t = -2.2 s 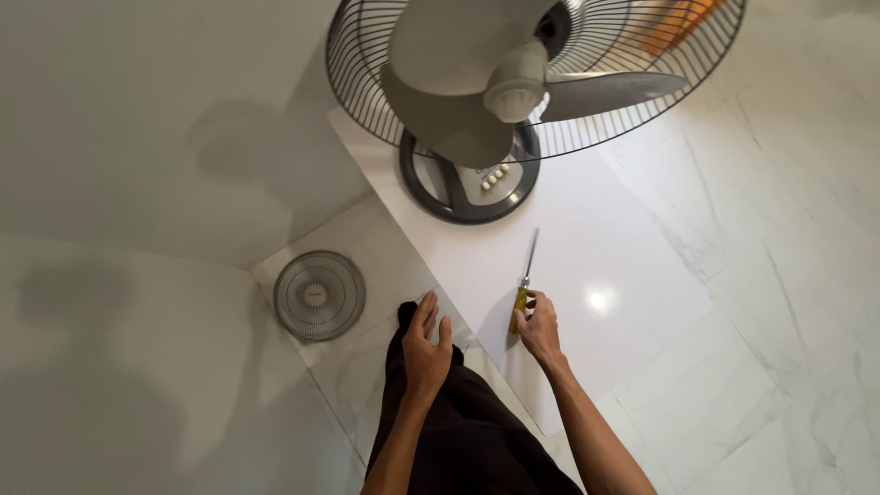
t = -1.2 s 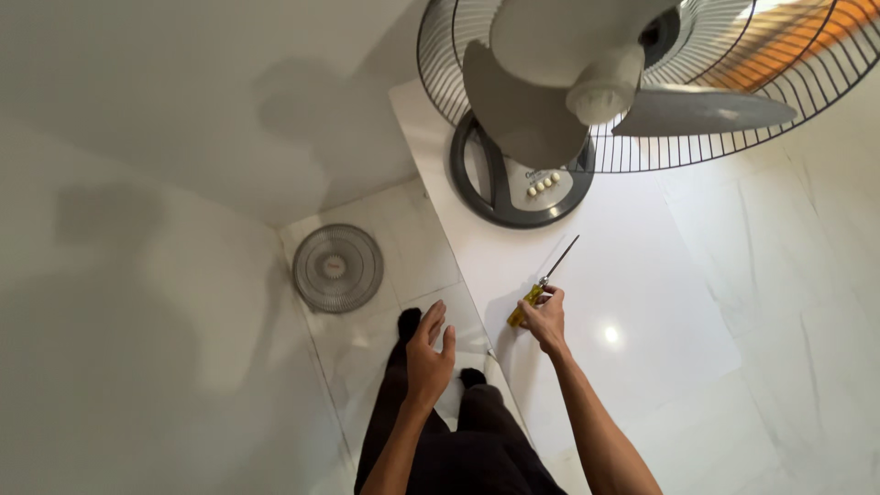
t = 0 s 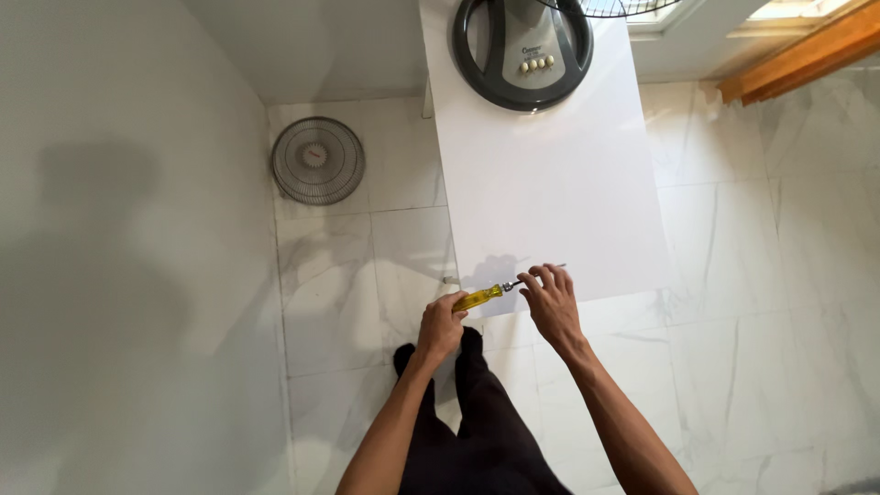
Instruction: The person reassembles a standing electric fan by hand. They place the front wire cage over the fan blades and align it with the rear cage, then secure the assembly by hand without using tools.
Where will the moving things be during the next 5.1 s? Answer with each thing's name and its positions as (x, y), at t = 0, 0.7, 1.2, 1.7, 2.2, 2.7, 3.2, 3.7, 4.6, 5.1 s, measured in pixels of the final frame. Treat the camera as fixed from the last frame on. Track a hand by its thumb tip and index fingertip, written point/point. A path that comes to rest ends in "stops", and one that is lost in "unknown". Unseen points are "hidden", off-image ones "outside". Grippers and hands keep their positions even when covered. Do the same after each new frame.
yellow-handled screwdriver: (503, 287) (512, 278) (510, 277) (519, 274) (519, 274) (519, 274) hidden hidden hidden hidden
left hand: (464, 309)/(468, 290) (469, 294)/(475, 275) (469, 292)/(470, 269) (468, 290)/(447, 262) (336, 292)/(304, 269) (266, 249)/(240, 227) (267, 199)/(245, 187) (266, 184)/(245, 175) (277, 176)/(262, 182) (279, 186)/(265, 189)
right hand: (522, 292)/(522, 276) (530, 280)/(531, 271) (526, 279)/(528, 266) (515, 275)/(522, 244) (408, 260)/(425, 214) (329, 223)/(356, 182) (326, 161)/(349, 130) (329, 156)/(352, 132) (344, 146)/(370, 130) (339, 155)/(357, 126)

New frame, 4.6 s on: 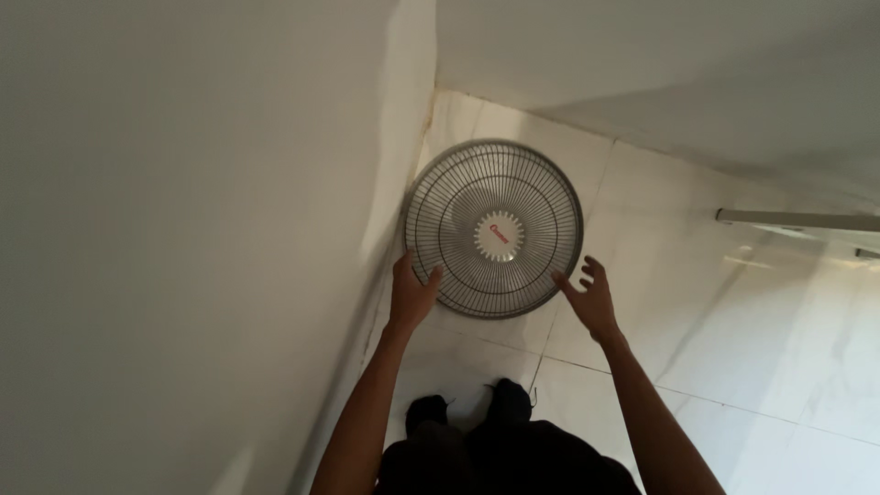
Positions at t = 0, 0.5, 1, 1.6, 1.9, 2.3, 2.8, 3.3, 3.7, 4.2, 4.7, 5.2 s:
front wire fan cage with red logo: (495, 231) (497, 248) (511, 248) (506, 260) (504, 252) (504, 247) (505, 223) (511, 221) (515, 228) (482, 240) (471, 242) (492, 256)
left hand: (441, 267)/(409, 250) (437, 285)/(409, 267) (410, 277)/(397, 262) (401, 287)/(395, 278) (398, 280)/(394, 272) (396, 278)/(389, 267) (402, 258)/(398, 246) (409, 255)/(410, 240) (411, 252)/(408, 242) (428, 243)/(415, 226) (455, 237)/(443, 214) (474, 265)/(469, 239)
right hand: (554, 276)/(590, 259) (539, 284)/(581, 251) (587, 268)/(615, 260) (574, 284)/(609, 260) (504, 324)/(521, 279) (502, 348)/(505, 298) (496, 326)/(482, 307) (504, 319)/(479, 304) (497, 322)/(485, 312) (500, 342)/(493, 313) (500, 332)/(497, 305) (532, 347)/(542, 322)

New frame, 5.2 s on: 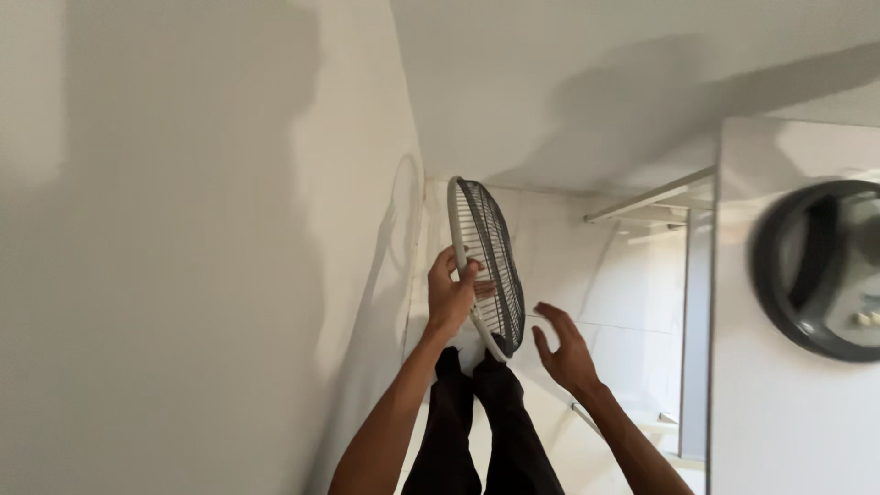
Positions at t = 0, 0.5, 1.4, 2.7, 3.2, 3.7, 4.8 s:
front wire fan cage with red logo: (490, 268) (522, 355) (599, 443) (761, 487) (707, 457) (647, 416) outside
left hand: (474, 265)/(467, 247) (474, 368)/(470, 334) outside/(467, 459) (572, 407)/(596, 415) (573, 389)/(574, 375) (524, 343)/(530, 328) (767, 284)/(754, 302)
right hand: (534, 331)/(538, 308) (606, 385)/(628, 358) (729, 467)/(678, 442) outside outside outside outside

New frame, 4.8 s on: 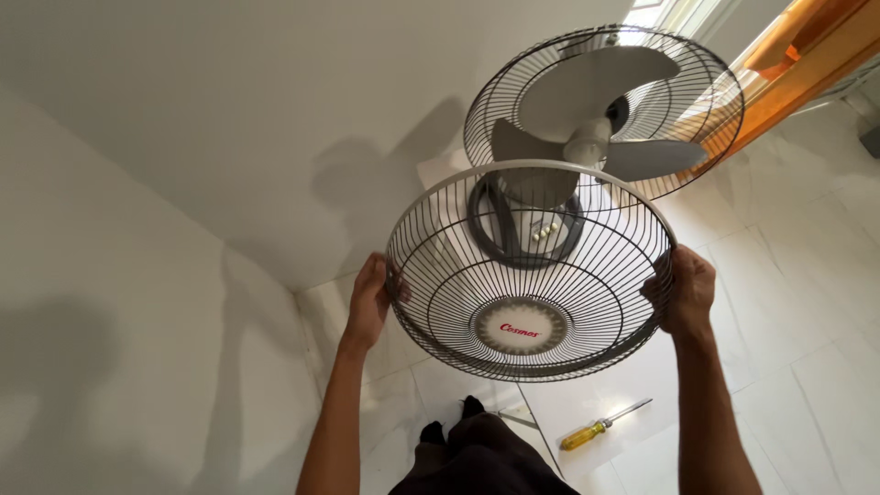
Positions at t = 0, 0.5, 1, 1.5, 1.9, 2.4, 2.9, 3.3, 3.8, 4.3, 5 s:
front wire fan cage with red logo: (527, 281) (558, 259) (585, 230) (582, 215) (570, 201) (560, 233) (587, 260) (566, 299) (483, 312) (408, 287) (422, 263)
left hand: (379, 259)/(393, 267) (429, 198)/(431, 222) (448, 191)/(456, 207) (440, 172)/(451, 188) (428, 150)/(438, 164) (435, 183)/(441, 202) (477, 210)/(481, 230) (479, 259)/(484, 273) (389, 304)/(400, 316) (385, 283)/(388, 292) (421, 239)/(418, 248)
right hand: (683, 248)/(662, 268) (706, 225)/(695, 254) (720, 238)/(693, 237) (726, 226)/(701, 227) (719, 217)/(701, 214) (699, 243)/(682, 241) (709, 260)/(691, 263) (648, 280)/(642, 281) (563, 272)/(545, 278) (512, 275)/(513, 270) (528, 245)/(551, 236)

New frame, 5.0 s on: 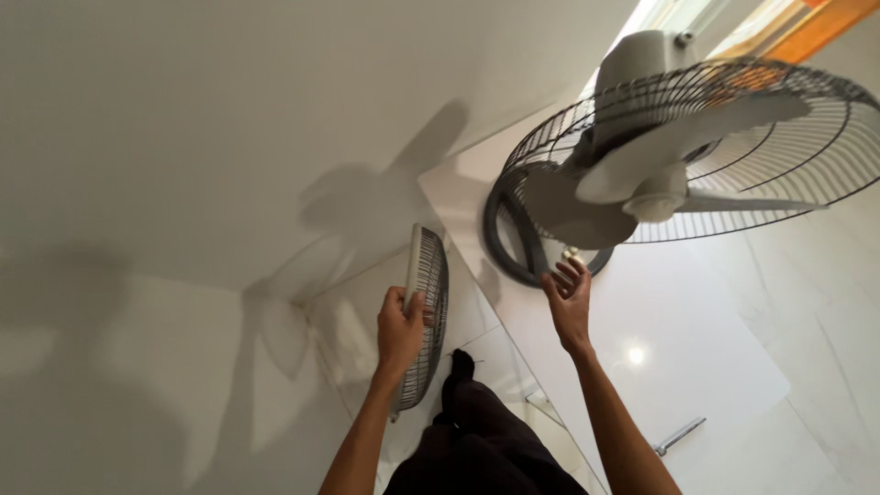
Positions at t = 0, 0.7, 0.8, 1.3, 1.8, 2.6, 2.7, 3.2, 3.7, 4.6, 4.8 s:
front wire fan cage with red logo: (426, 319) (436, 309) (435, 308) (451, 292) (446, 290) (417, 326) (418, 328) (422, 329) (444, 320) (455, 306) (456, 305)
gray electric fan with rear cage: (633, 186) (652, 201) (646, 204) (637, 212) (634, 222) (626, 267) (625, 271) (624, 266) (616, 257) (620, 242) (622, 235)
left hand: (421, 291)/(419, 300) (438, 271)/(429, 269) (435, 275)/(421, 255) (459, 259)/(470, 247) (455, 261)/(462, 241) (419, 288)/(417, 251) (419, 289)/(416, 253) (424, 300)/(415, 262) (443, 295)/(425, 261) (455, 289)/(428, 260) (455, 290)/(428, 263)
right hand: (544, 277)/(569, 258) (675, 267)/(636, 227) (676, 256)/(637, 222) (654, 258)/(623, 238) (673, 261)/(641, 238) (705, 282)/(667, 261) (699, 283)/(665, 265) (680, 270)/(654, 258) (659, 258)/(640, 252) (650, 245)/(633, 242) (652, 245)/(637, 239)

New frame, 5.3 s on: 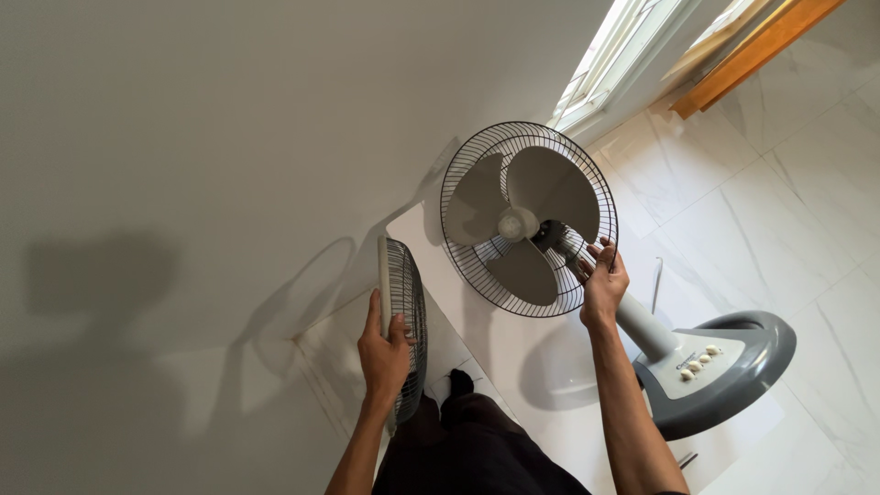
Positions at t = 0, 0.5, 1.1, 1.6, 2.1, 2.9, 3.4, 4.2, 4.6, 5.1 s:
front wire fan cage with red logo: (406, 327) (399, 331) (399, 335) (378, 347) (328, 407) (384, 430) (397, 438) (391, 425) (374, 403) (380, 400)
gray electric fan with rear cage: (569, 247) (569, 250) (570, 255) (570, 254) (555, 294) stops
left hand: (401, 313)/(377, 287) (394, 315)/(372, 290) (393, 322)/(376, 297) (365, 338)/(351, 314) (280, 433)/(268, 398) outside/(265, 493) outside outside outside outside/(278, 494)
right hand: (610, 247)/(600, 241) (616, 248)/(604, 241) (614, 250)/(602, 243) (592, 260)/(620, 248) (506, 339)/(517, 320) (508, 401)/(484, 409) (533, 404)/(516, 412) (528, 371)/(524, 401) (520, 367)/(508, 389) (520, 357)/(512, 382)

